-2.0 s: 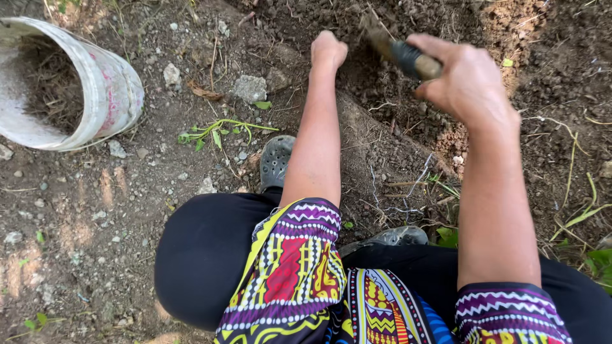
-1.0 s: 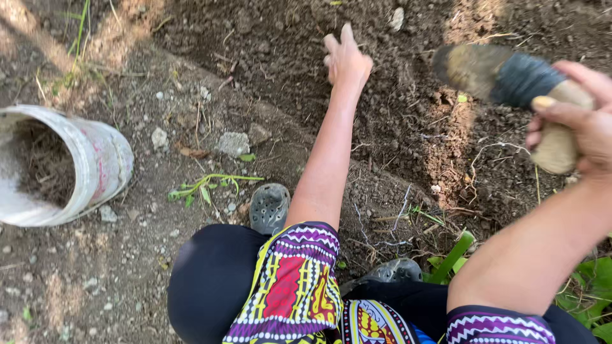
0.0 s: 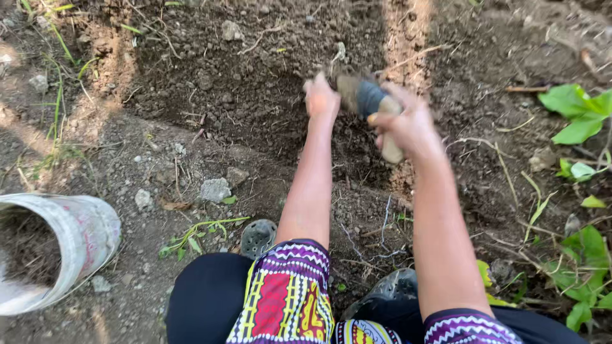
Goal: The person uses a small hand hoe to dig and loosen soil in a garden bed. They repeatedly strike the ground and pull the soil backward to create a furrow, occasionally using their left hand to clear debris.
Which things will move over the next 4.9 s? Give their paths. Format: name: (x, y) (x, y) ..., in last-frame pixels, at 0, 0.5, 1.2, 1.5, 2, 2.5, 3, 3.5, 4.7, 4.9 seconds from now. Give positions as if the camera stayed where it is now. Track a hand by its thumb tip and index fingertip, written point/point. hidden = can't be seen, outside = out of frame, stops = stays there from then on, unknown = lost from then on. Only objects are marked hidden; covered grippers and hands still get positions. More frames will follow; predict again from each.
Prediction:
small hand hoe with wrapped wooden handle: (370, 100) (421, 95) (404, 93) (435, 81) (374, 80) (408, 76) (421, 89) (470, 87) (370, 95) (417, 104)
left hand: (331, 96)/(322, 75) (317, 108)/(309, 84) (322, 103)/(307, 81) (324, 90)/(313, 66) (310, 100)/(296, 75) (308, 105)/(293, 83) (312, 113)/(301, 88) (327, 92)/(313, 72) (306, 101)/(301, 82) (281, 105)/(284, 95)
right hand: (381, 124)/(390, 89) (425, 115)/(435, 88) (406, 106)/(412, 87) (442, 102)/(450, 57) (377, 101)/(387, 68) (403, 95)/(409, 67) (431, 103)/(436, 73) (501, 98)/(492, 84) (395, 114)/(392, 94) (426, 112)/(412, 76)

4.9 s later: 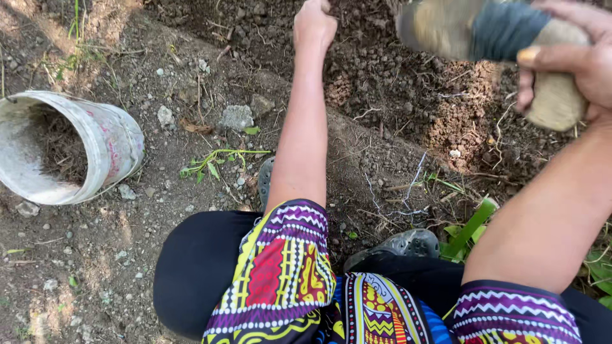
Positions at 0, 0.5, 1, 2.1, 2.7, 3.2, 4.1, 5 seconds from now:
small hand hoe with wrapped wooden handle: (502, 33) (450, 56) (390, 75) (435, 94) (489, 79) (520, 63) (512, 32) outside
left hand: (322, 24)/(327, 10) (362, 60)/(364, 46) (346, 53)/(323, 37) (354, 102)/(350, 93) (383, 68)/(386, 34) (406, 43)/(408, 15) (412, 30)/outside outside
right hand: (512, 46)/outside (477, 77)/(472, 42) (411, 87)/(409, 66) (459, 101)/(452, 77) (498, 94)/(498, 67) (540, 76)/(542, 46) (515, 66)/(539, 24) outside

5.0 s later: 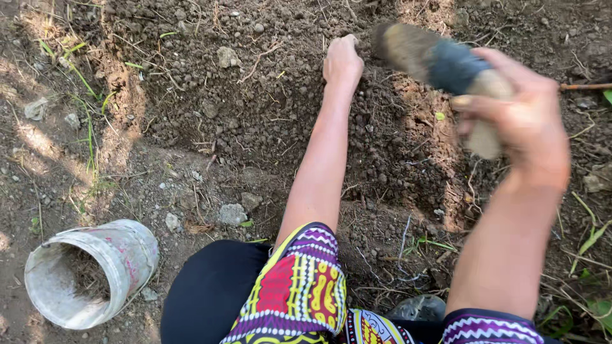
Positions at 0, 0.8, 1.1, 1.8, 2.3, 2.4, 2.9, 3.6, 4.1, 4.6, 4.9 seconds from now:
small hand hoe with wrapped wooden handle: (453, 69) (429, 60) (427, 77) (433, 82) (474, 94) (496, 95) (420, 132) (449, 109) (439, 107) (439, 105) (469, 83)
left hand: (349, 57)/(356, 43) (333, 47)/(342, 31) (341, 52)/(347, 36) (338, 61)/(348, 41) (353, 67)/(358, 65) (349, 66)/(355, 64) (380, 76)/(368, 68) (372, 75)/(370, 77) (369, 64)/(364, 72) (367, 70)/(365, 75) (358, 71)/(363, 71)
right hand: (460, 105)/(473, 42) (442, 96)/(452, 45) (435, 90)/(439, 68) (444, 102)/(452, 70) (497, 112)/(496, 79) (511, 110)/(509, 77) (438, 140)/(435, 139) (454, 128)/(463, 98) (438, 130)/(449, 100) (438, 126)/(447, 93) (466, 113)/(484, 64)

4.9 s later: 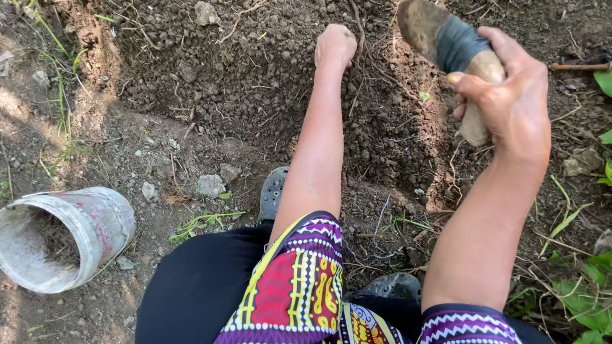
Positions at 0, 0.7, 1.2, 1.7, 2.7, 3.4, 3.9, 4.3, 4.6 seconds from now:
small hand hoe with wrapped wooden handle: (457, 48) (450, 76) (486, 73) (433, 110) (551, 109) (563, 145) (487, 163) (586, 155) (474, 138)
left hand: (348, 40)/(354, 41) (358, 42)/(368, 12) (350, 44)/(356, 36) (359, 57)/(365, 41) (373, 48)/(382, 38) (402, 86)/(416, 74) (410, 110)/(427, 82) (414, 94)/(420, 56) (426, 100)/(430, 55)
right hand: (451, 82)/(474, 28) (461, 87)/(469, 60) (498, 109)/(515, 66) (459, 118)/(455, 116) (552, 134)/(568, 95) (568, 171)/(588, 127) (515, 173)/(508, 181) (594, 177)/outside (481, 150)/(492, 130)

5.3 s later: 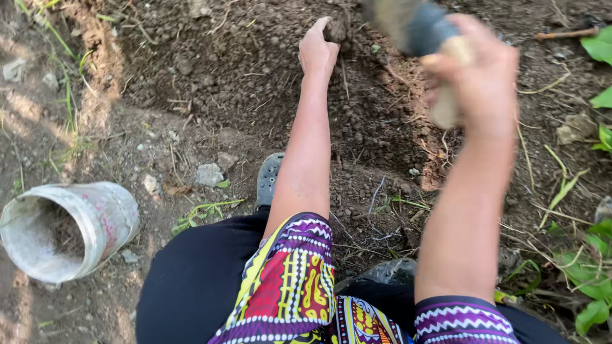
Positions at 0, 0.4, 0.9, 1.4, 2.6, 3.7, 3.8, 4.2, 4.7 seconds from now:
small hand hoe with wrapped wooden handle: (426, 32) (414, 79) (504, 50) (522, 56) (491, 99) (435, 44) (448, 21) (455, 36) outside
left hand: (329, 44)/(326, 16) (329, 47)/(327, 13) (346, 22)/(341, 23) (406, 34)/(418, 20) (408, 64)/(417, 38) (358, 20)/outside (364, 3)/outside (397, 12)/outside outside
right hand: (427, 63)/(437, 20) (422, 86)/(424, 79) (496, 69)/(521, 24) (528, 88)/(554, 38) (487, 115)/(509, 98) (432, 70)/(457, 37) (453, 59)/(474, 13) (457, 54)/(469, 31) (380, 39)/outside

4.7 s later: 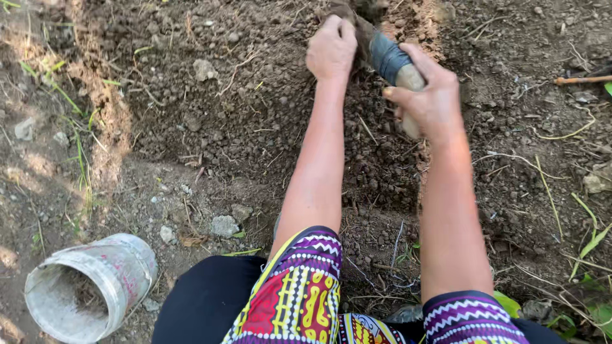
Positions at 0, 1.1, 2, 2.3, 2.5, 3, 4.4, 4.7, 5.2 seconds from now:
small hand hoe with wrapped wooden handle: (388, 59) (481, 108) (459, 92) (440, 124) (414, 122) (421, 115) (455, 116) (482, 140) (594, 160)
left hand: (346, 23)/(342, 23) (424, 64)/(418, 32) (363, 37)/(360, 27) (378, 39)/(375, 28) (395, 46)/(391, 25) (387, 63)/(395, 49) (292, 50)/(273, 53) (354, 46)/(332, 44) (416, 87)/(423, 74)
right hand: (393, 98)/(405, 53) (468, 127)/(493, 100) (459, 127)/(482, 82) (444, 141)/(455, 113) (415, 139)/(432, 119) (424, 127)/(440, 106) (469, 149)/(485, 105) (486, 157)/(499, 127) (601, 184)/outside

